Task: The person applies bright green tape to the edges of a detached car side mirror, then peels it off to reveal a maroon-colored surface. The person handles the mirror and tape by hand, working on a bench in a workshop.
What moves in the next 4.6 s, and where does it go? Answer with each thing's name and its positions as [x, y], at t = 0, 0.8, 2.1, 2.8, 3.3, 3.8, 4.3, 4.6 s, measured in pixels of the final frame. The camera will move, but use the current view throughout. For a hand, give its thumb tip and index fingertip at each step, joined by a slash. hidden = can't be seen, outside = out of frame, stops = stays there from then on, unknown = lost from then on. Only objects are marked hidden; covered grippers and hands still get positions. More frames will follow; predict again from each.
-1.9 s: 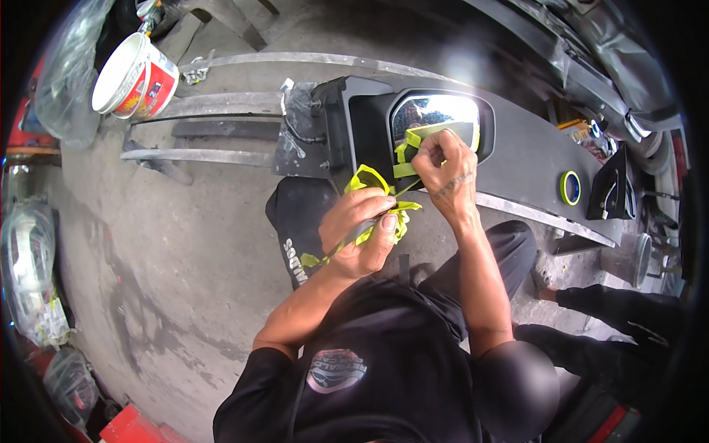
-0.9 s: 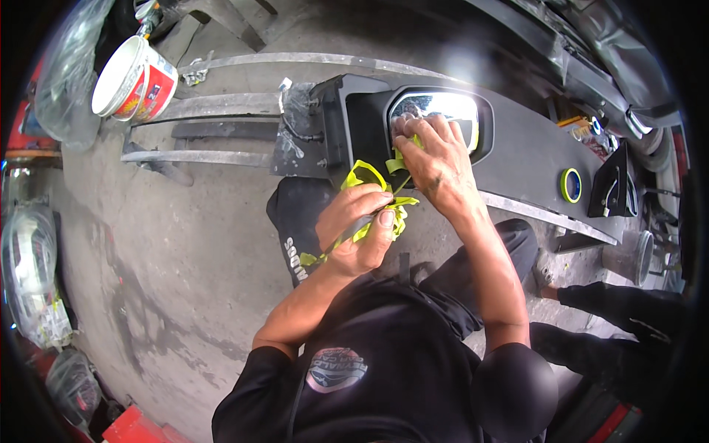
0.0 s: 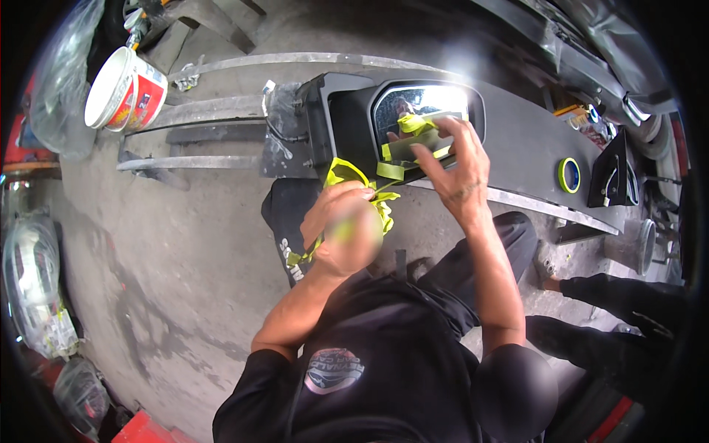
crumpled wad of green tape: [357, 206] [357, 206] [423, 321] [359, 240] stops
strip of green tape: [421, 123] [478, 120] hidden hidden hidden hidden hidden hidden
strip of green tape: hidden [431, 153] [396, 153] [388, 155] [392, 162] stops
left hand: [367, 208]/[364, 191] [358, 200]/[360, 185] [421, 343]/[424, 326] [373, 255]/[366, 251] stops
right hand: [417, 153]/[433, 125] [512, 117]/[507, 117] [411, 168]/[407, 150] [398, 160]/[398, 155] [397, 153]/[394, 142] [401, 152]/[394, 140] [414, 159]/[411, 150] [407, 160]/[396, 150]

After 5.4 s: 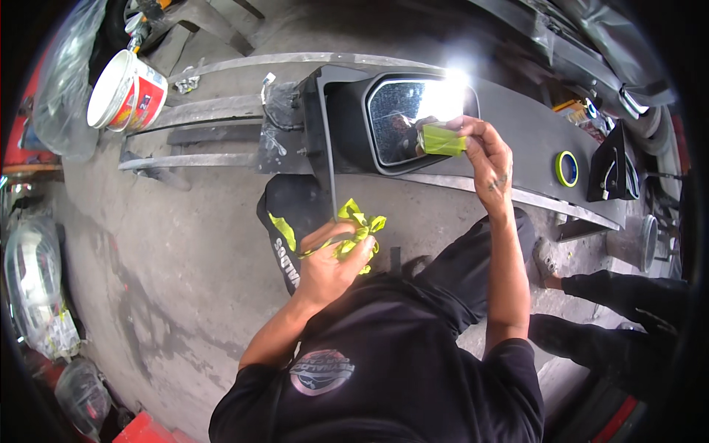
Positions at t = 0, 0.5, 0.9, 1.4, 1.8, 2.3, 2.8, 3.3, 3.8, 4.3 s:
crumpled wad of green tape: [356, 229] [359, 233] [410, 239] [432, 207] [481, 208] [466, 215] [456, 217] [513, 146] [528, 148] [513, 140]
strip of green tape: [443, 140] [554, 166] hidden hidden hidden hidden hidden hidden hidden hidden
left hand: [367, 239]/[359, 239] [365, 239]/[357, 246] [391, 241]/[401, 233] [423, 221]/[440, 205] [436, 245]/[442, 210] [449, 211]/[459, 202] [437, 213]/[449, 199] [488, 230]/[502, 190] [513, 160]/[523, 143] [512, 171]/[527, 162]
right hand: [464, 139]/[460, 134] [579, 148]/[578, 137] [432, 236]/[427, 219] [433, 220]/[435, 207] [506, 209]/[509, 194] [452, 233]/[459, 209] [429, 235]/[455, 201] [511, 139]/[526, 128] [521, 168]/[547, 139] [529, 163]/[531, 154]

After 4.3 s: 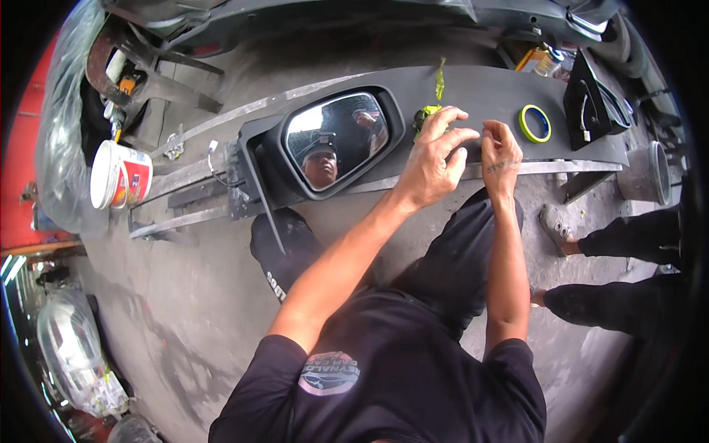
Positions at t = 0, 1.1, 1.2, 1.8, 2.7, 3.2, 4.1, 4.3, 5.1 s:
black car side mirror: [317, 147] [317, 147] [317, 147] [315, 148] [296, 152] [275, 279] [264, 223] [251, 226] [243, 196]
crumpled wad of green tape: [430, 119] [453, 126] stops
left hand: [458, 149]/[471, 134] [375, 252]/[381, 246] [364, 254]/[370, 249] [244, 218]/[277, 203] [211, 222]/[232, 197] [157, 241]/[191, 204] [224, 213]/[259, 190] [229, 208]/[265, 185] [215, 198]/[244, 170]
right hand: [485, 132]/[486, 122] [482, 120]/[482, 108] [485, 120]/[488, 110] [379, 127]/[380, 116] [466, 103]/[400, 86] [379, 210]/[334, 226] [398, 241]/[360, 195] [382, 257]/[352, 203] [355, 240]/[356, 225]

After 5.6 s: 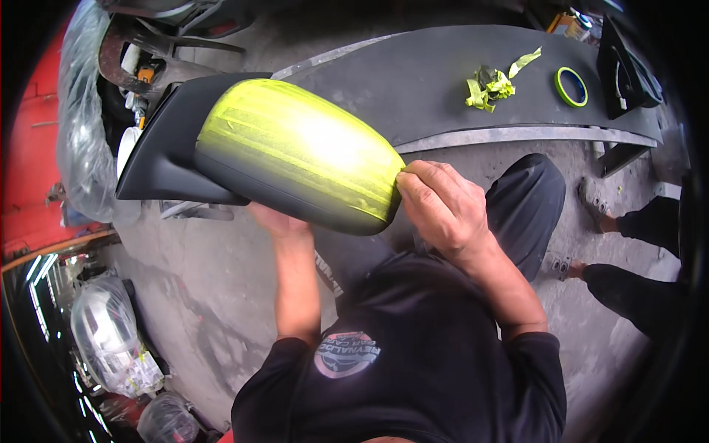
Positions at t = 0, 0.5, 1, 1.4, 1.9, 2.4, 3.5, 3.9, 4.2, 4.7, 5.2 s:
black car side mirror: [277, 153] [281, 151] [276, 152] [273, 153] [268, 154] [269, 153] [298, 165] [310, 170] [350, 139] [398, 96] [384, 102]
long strip of green tape: hidden hidden hidden hidden hidden hidden [386, 169] [402, 176] [460, 147] [463, 87] [427, 88]
right hand: [411, 196]/[406, 175] [416, 195]/[410, 174] [404, 197]/[405, 175] [397, 202]/[398, 182] [416, 201]/[409, 185] [411, 202]/[405, 180] [400, 177]/[401, 167] [433, 166]/[424, 167] [478, 149]/[465, 147] [466, 82]/[458, 78] [433, 78]/[426, 82]

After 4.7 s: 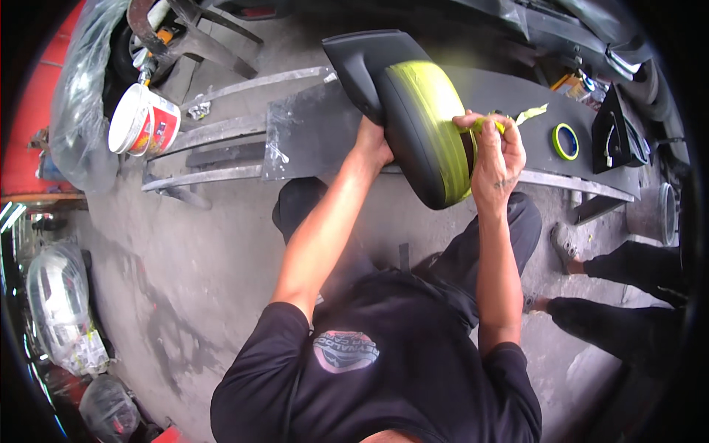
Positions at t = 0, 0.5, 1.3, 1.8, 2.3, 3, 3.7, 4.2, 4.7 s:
black car side mirror: [412, 120] [398, 123] [409, 123] [400, 125] [398, 125] [412, 126] stops
long strip of green tape: [483, 125] [454, 119] [449, 110] [432, 55] [505, 65] [346, 164] [420, 148] stops
left hand: [390, 84]/[416, 88] [357, 124]/[368, 108] [355, 73]/[348, 62] [354, 77]/[347, 64] [326, 74]/[315, 63] [351, 161]/[357, 147] [418, 146]/[422, 122] stops
right hand: [487, 122]/[480, 116] [463, 111]/[453, 114] [452, 99]/[447, 103] [445, 14]/[440, 21] [533, 33]/[524, 28] [461, 212]/[470, 196] [450, 200]/[457, 190] [455, 197]/[460, 191] [464, 192]/[472, 187]

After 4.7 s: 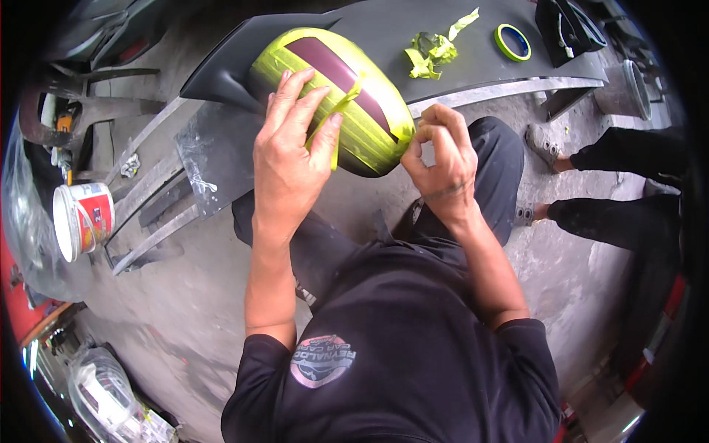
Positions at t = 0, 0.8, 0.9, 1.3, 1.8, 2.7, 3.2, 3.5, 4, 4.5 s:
black car side mirror: [316, 93] [326, 91] [326, 90] [325, 90] [323, 91] [330, 91] stops
long strip of green tape: [342, 109] [323, 113] [324, 111] [331, 113] [335, 113] [328, 112] [318, 112] [312, 113] [326, 116] [324, 115]
left hand: [334, 117]/[326, 89] [320, 118]/[314, 91] [321, 119]/[315, 91] [326, 120]/[318, 94] [327, 123]/[320, 92] [324, 123]/[317, 91] [316, 121]/[310, 92] [312, 123]/[307, 93] [319, 127]/[314, 94] unknown
right hand: [417, 141]/[424, 134] [440, 112]/[445, 89] [418, 144]/[426, 123] [398, 158]/[410, 137] [398, 162]/[411, 136] [396, 160]/[408, 141] [418, 152]/[423, 140] [404, 156]/[412, 141] [414, 165]/[418, 156] [412, 153]/[415, 141]

